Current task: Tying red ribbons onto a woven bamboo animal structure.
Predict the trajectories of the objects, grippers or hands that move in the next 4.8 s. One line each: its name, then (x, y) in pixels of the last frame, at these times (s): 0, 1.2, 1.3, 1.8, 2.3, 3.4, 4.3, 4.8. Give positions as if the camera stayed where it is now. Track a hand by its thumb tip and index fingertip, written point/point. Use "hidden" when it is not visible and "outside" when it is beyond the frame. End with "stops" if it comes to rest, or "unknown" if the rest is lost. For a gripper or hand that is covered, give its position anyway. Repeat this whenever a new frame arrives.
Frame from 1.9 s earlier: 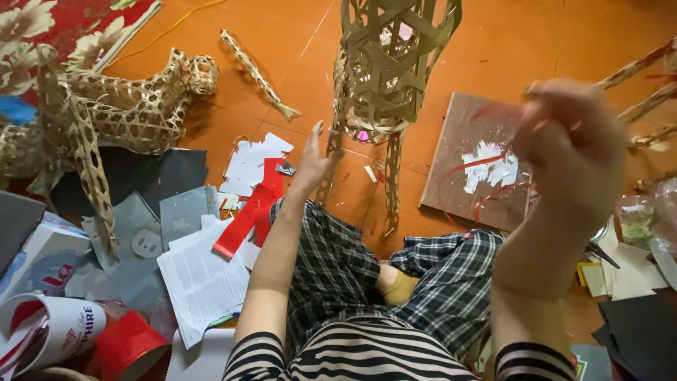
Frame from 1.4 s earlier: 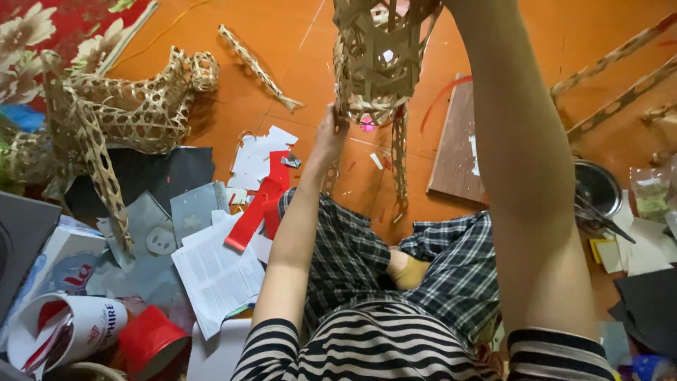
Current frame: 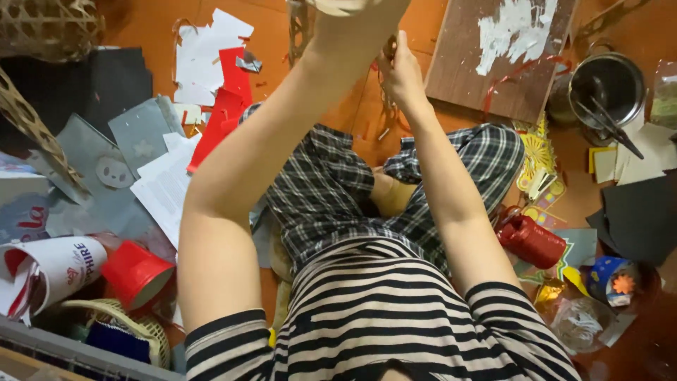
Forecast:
woven bamboo animal frame: (338, 11) (334, 15) outside outside (346, 37) outside outside outside
thin red ribbon: (376, 72) hidden hidden (372, 68) (374, 74) (371, 116) (415, 54) (394, 113)
left hand: (375, 13)/outside (326, 41)/(326, 16) (305, 44)/(299, 20) (320, 59)/(303, 45) (315, 67)/(301, 48) (372, 118)/(368, 109) (384, 55)/(381, 44) (380, 61)/(380, 50)
right hand: (379, 56)/(389, 43) (381, 62)/(387, 44) (373, 54)/(387, 51) (372, 63)/(387, 53) (377, 67)/(391, 54) (375, 123)/(376, 117) (449, 78)/(452, 88) (438, 68)/(432, 68)

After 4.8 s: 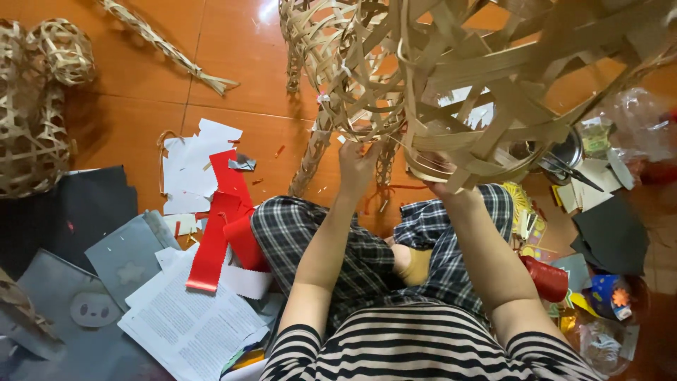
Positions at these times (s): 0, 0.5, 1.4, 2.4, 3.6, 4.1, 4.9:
woven bamboo animal frame: (407, 74) (405, 75) (336, 96) (280, 75) (264, 78) (307, 79) (317, 71)
thin red ribbon: (402, 187) (368, 153) (342, 188) (368, 132) (347, 116) (365, 111) (369, 137)
left hand: (377, 145)/(375, 137) (358, 154)/(361, 155) (336, 180)/(333, 182) (370, 127)/(373, 115) (319, 136)/(321, 124) (338, 137)/(342, 127) (354, 135)/(364, 128)
right hand: (433, 146)/(428, 146) (369, 149)/(368, 149) (340, 178)/(341, 177) (345, 131)/(342, 134) (347, 127)/(349, 127) (376, 143)/(396, 127) (373, 161)/(367, 164)

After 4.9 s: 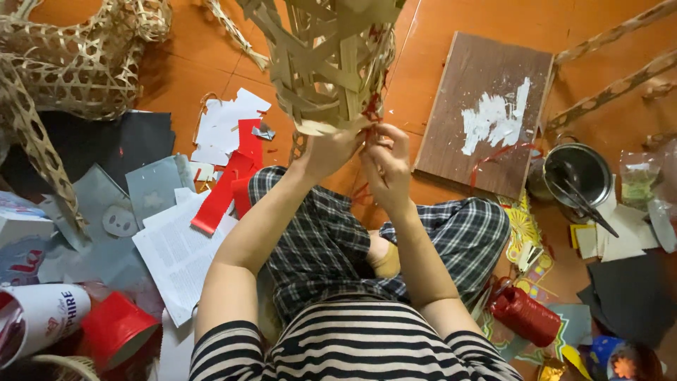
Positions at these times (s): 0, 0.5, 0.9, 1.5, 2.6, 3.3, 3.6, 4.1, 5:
woven bamboo animal frame: (333, 58) (326, 62) (321, 69) (349, 81) (342, 81) (327, 72) (323, 72) (328, 72) (329, 77)
thin red ribbon: (370, 127) (366, 125) (364, 118) (361, 177) (380, 132) (411, 146) (413, 146) (404, 194) (414, 200)
left hand: (359, 124)/(369, 120) (365, 141)/(362, 121) (354, 129)/(366, 126) (351, 147)/(375, 138) (358, 155)/(370, 139) (360, 140)/(370, 126) (367, 142)/(355, 129) (366, 142)/(352, 130) (358, 147)/(363, 133)
right hand: (368, 149)/(363, 152) (364, 135)/(366, 140) (367, 126)/(358, 118) (399, 122)/(401, 128) (375, 156)/(374, 161) (365, 133)/(364, 138) (366, 132)/(365, 136) (366, 133)/(364, 132) (363, 139)/(362, 138)

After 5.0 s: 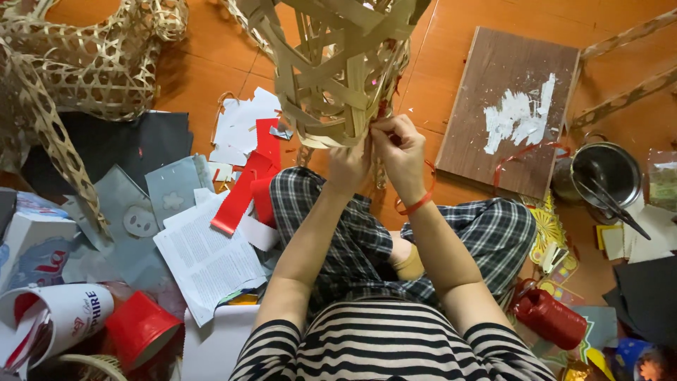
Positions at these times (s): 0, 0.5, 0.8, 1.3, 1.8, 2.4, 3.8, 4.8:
woven bamboo animal frame: (341, 66) (339, 68) (341, 78) (384, 90) (369, 109) (400, 40) stops
thin red ribbon: (421, 193) (419, 194) (437, 142) (429, 127) (429, 127) hidden (375, 126) (366, 123)
red-handled scissors: hidden hidden hidden hidden hidden (538, 294) (460, 200) (459, 160)
left hand: (365, 139)/(370, 124) (367, 132)/(372, 129) (361, 135)/(355, 130) (335, 142)/(328, 125) (328, 149)/(314, 122) (353, 199)/(348, 199) (384, 138)/(379, 137) (376, 129)/(374, 132)
right hand: (370, 130)/(370, 129) (379, 123)/(378, 119) (388, 114)/(381, 116) (382, 155)/(391, 147) (434, 174)/(438, 156) (532, 295)/(529, 298) (452, 224)/(446, 211) (456, 182)/(457, 168)

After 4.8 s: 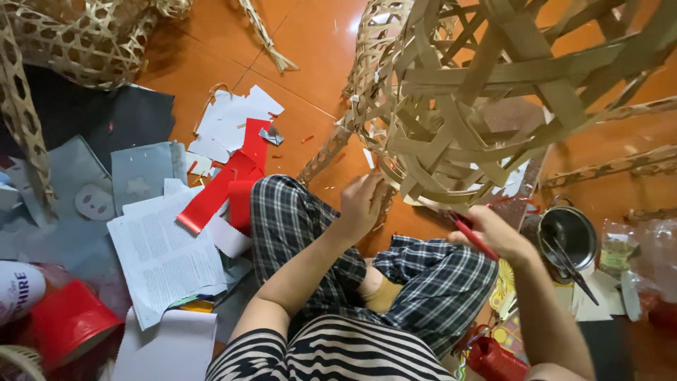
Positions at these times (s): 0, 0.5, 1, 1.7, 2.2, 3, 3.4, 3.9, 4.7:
woven bamboo animal frame: (444, 95) (444, 95) (444, 95) (444, 95) (411, 157) (411, 139) (408, 134) (421, 130) (446, 114)
thin red ribbon: (381, 171) (391, 199) (344, 219) (385, 244) (398, 215) (402, 206) (397, 206) (398, 200) (398, 216)
red-handled scissors: (460, 224) (491, 206) (508, 260) (480, 338) stops
left hand: (390, 180)/(386, 182) (393, 193)/(402, 187) (338, 224)/(341, 230) (383, 255)/(382, 252) (326, 167)/(330, 145) (334, 167)/(330, 141) (346, 173)/(346, 156) (345, 171)/(343, 154) (351, 181)/(347, 168)
right hand: (449, 241)/(452, 227) (472, 203)/(471, 199) (489, 258)/(486, 244) (392, 269)/(398, 236) (397, 197)/(416, 167) (403, 198)/(421, 171) (397, 192)/(408, 179) (400, 192)/(411, 187) (409, 217)/(406, 217)

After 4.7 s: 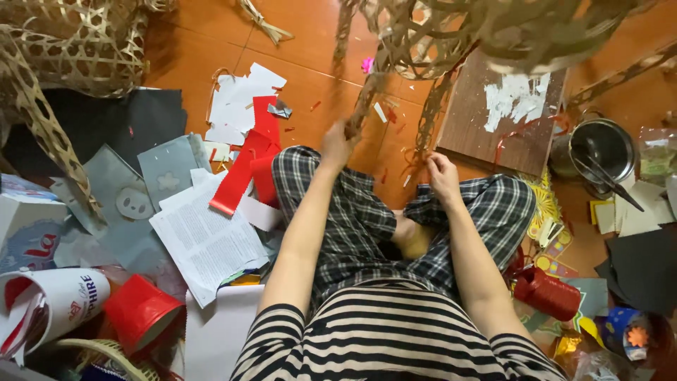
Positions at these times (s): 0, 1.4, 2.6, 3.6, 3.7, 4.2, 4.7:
woven bamboo animal frame: (444, 32) (408, 20) (420, 28) (397, 29) (398, 26) (389, 26) (389, 22)
thin red ribbon: (415, 161) (437, 162) (456, 106) (500, 112) (493, 122) (431, 104) (425, 99)
left hand: (360, 136)/(353, 123) (418, 92)/(418, 75) (393, 103)/(386, 97) (410, 133)/(412, 123) (419, 130)/(421, 117) (413, 97)/(422, 87) (407, 93)/(418, 91)
right hand: (426, 160)/(423, 161) (435, 153)/(435, 155) (471, 117)/(473, 122) (446, 97)/(448, 109) (439, 96)/(443, 110) (432, 91)/(437, 94) (432, 97)/(434, 99)

